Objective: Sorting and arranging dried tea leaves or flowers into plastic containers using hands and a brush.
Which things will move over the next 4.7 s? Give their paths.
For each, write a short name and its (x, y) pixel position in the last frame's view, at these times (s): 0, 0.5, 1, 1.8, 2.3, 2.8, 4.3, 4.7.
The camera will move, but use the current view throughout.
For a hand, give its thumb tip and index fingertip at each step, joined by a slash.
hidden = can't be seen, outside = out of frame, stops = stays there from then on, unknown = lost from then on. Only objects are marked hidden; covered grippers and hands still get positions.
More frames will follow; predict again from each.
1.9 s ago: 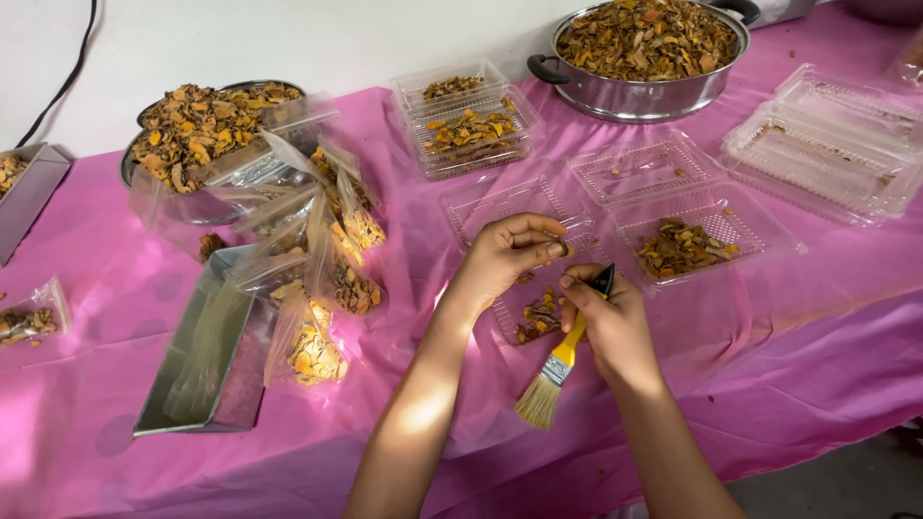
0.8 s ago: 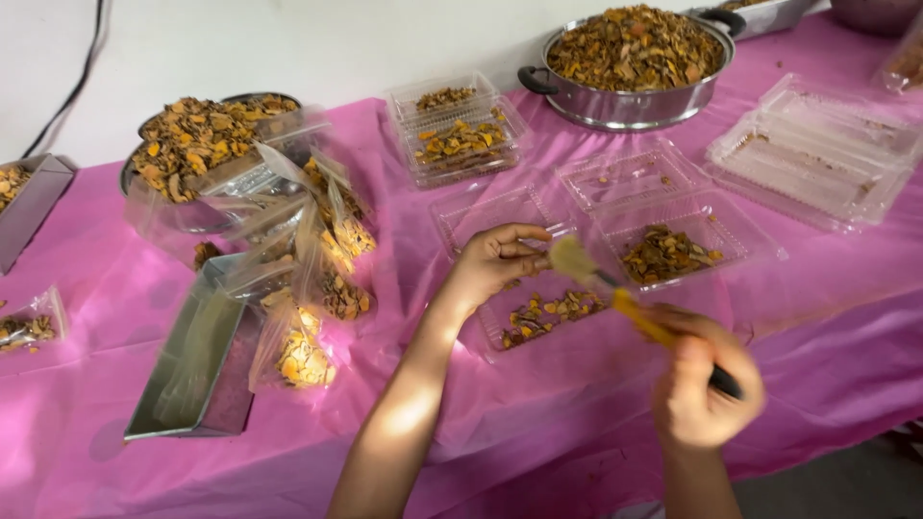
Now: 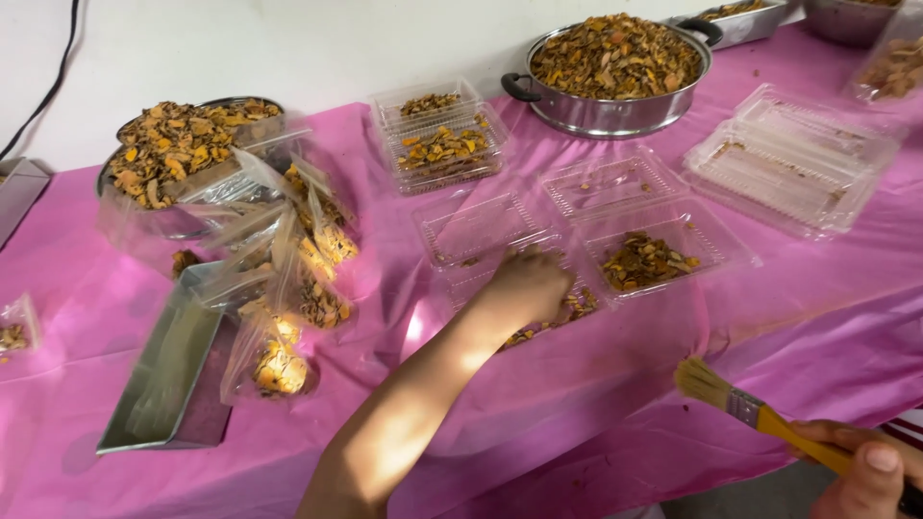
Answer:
yellow-handled paintbrush: (782, 428) (707, 407) (584, 315) (592, 348) (758, 389) (716, 382) (648, 357) (777, 386)
left hand: (551, 307)/(562, 294) (533, 305)/(552, 301) (524, 279)/(529, 257) (523, 275)/(529, 257) (589, 281)/(615, 256) (501, 324)/(498, 308) (524, 252)/(531, 245) (583, 245)/(599, 235)
right hand: (868, 437)/(798, 433) (770, 391)/(732, 395) (616, 338)/(597, 335) (626, 362)/(607, 354) (819, 428)/(770, 392) (780, 400)/(740, 402) (695, 361)/(671, 359) (827, 417)/(787, 388)

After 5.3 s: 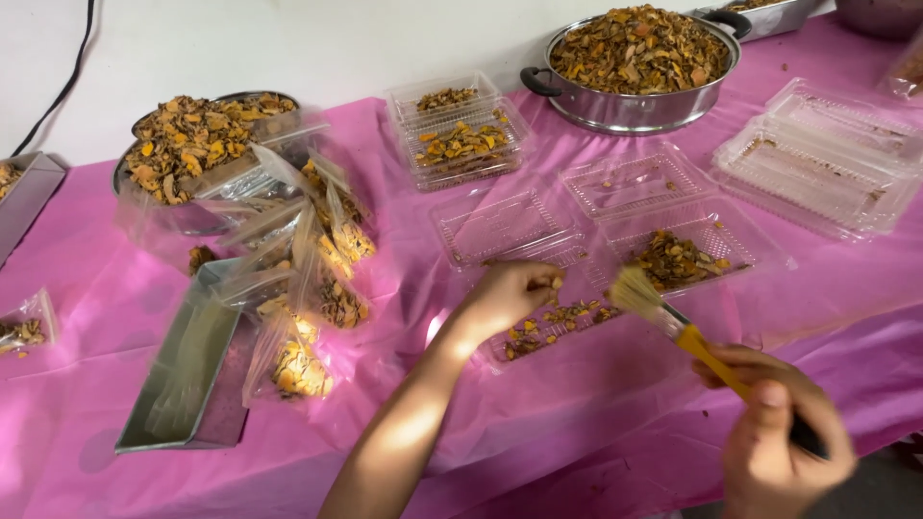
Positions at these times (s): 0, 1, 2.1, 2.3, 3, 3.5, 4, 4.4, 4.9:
yellow-handled paintbrush: (699, 349) (732, 368) (753, 384) (757, 387) (610, 330) (635, 321) (839, 399) (825, 395) (810, 390)
left hand: (551, 293)/(566, 278) (577, 270)/(586, 259) (508, 334)/(512, 320) (516, 313)/(529, 313) (545, 285)/(537, 290) (544, 286)/(551, 283) (626, 232)/(652, 225) (578, 313)/(568, 291) (537, 335)/(527, 318)
right hand: (767, 380)/(733, 376) (801, 388)/(765, 385) (831, 399)/(786, 398) (834, 399)/(783, 389) (663, 342)/(640, 340) (674, 354)/(653, 350) outside/(875, 410) (884, 426)/(853, 401) (903, 421)/(860, 414)

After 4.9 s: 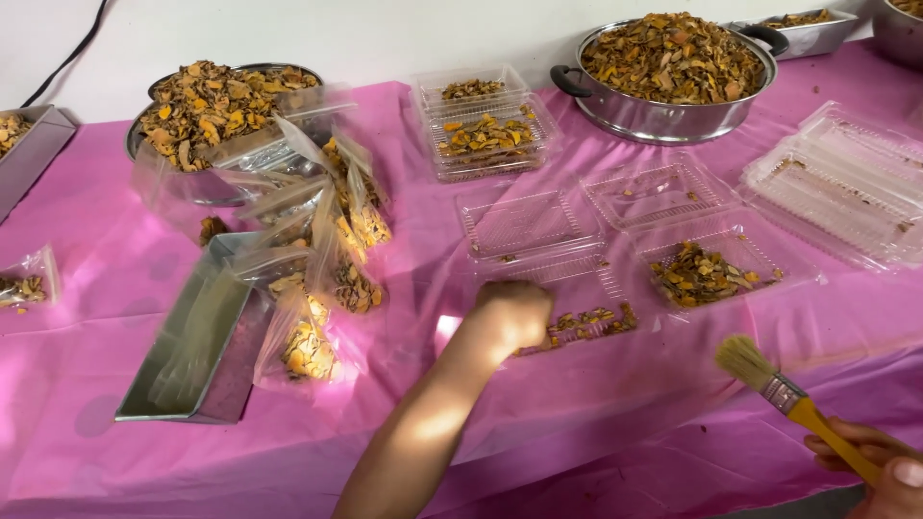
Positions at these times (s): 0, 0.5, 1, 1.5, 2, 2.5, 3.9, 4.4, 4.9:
yellow-handled paintbrush: (810, 418) (694, 363) (622, 350) (751, 399) (827, 414) (796, 426) (683, 347) (680, 354) (648, 365)
small dried orange flake: hidden (583, 281) (571, 257) hidden hidden hidden hidden hidden hidden
left hand: (541, 340)/(531, 321) (575, 283)/(582, 283) (567, 257)/(580, 245) (576, 268)/(596, 267) (608, 313)/(608, 294) (541, 318)/(540, 323) (576, 312)/(607, 317) (575, 317)/(589, 328) (594, 276)/(606, 263)
right hand: (903, 458)/(859, 446) (751, 405)/(722, 386) (655, 366)/(636, 355) (810, 415)/(772, 401) (914, 455)/(852, 421) (876, 445)/(820, 429) (703, 371)/(684, 359) (701, 379)/(684, 365) (693, 399)/(664, 390)

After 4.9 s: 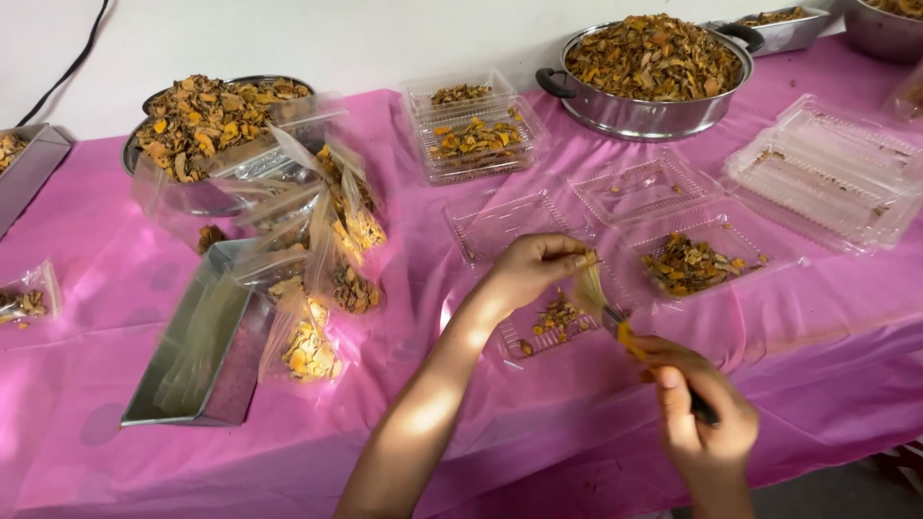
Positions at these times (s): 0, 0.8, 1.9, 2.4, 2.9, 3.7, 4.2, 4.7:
yellow-handled paintbrush: (633, 343) (721, 351) (733, 375) (656, 323) (629, 340) (783, 388) (778, 399) (751, 397)
left hand: (583, 266)/(594, 253) (590, 266)/(595, 257) (554, 288)/(553, 296) (550, 268)/(559, 255) (552, 279)/(560, 263) (582, 323)/(569, 327) (539, 330)/(540, 319) (573, 324)/(558, 321)
right hand: (676, 371)/(650, 366) (780, 389)/(743, 372) (798, 404)/(759, 380) (708, 359)/(674, 344) (662, 359)/(642, 349) (815, 419)/(789, 383) (849, 450)/(815, 429) (820, 423)/(765, 400)

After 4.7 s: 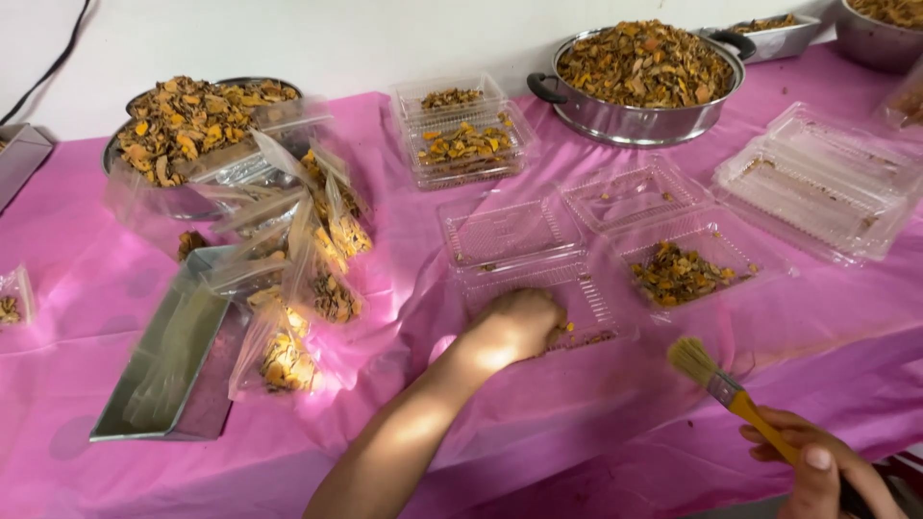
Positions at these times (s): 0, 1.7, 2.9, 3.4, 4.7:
yellow-handled paintbrush: (750, 412) (811, 397) (632, 361) (667, 364) (659, 351)
left hand: (566, 336)/(551, 332) (648, 239)/(670, 213) (550, 345)/(531, 339) (551, 285)/(553, 293) (537, 260)/(543, 256)
right hand: (822, 443)/(764, 415) (882, 448)/(834, 409) (666, 381)/(642, 374) (711, 383)/(682, 373) (703, 376)/(677, 363)

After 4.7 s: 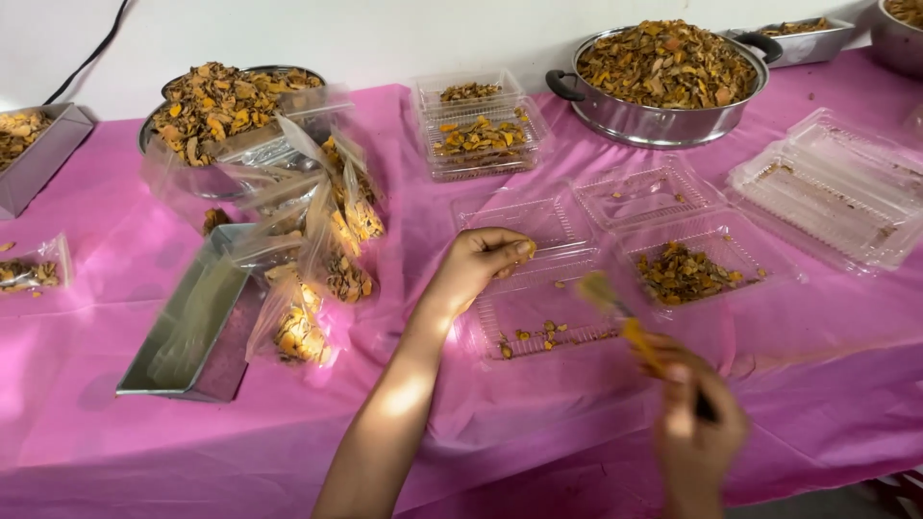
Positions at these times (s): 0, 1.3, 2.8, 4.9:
yellow-handled paintbrush: (639, 339) (725, 390) (634, 354) (703, 365)
left hand: (531, 248)/(538, 245) (435, 288)/(441, 294) (557, 340)/(563, 312) (549, 280)/(548, 290)
right hand: (679, 364)/(656, 352) (793, 423)/(755, 403) (647, 387)/(633, 375) (742, 398)/(723, 372)

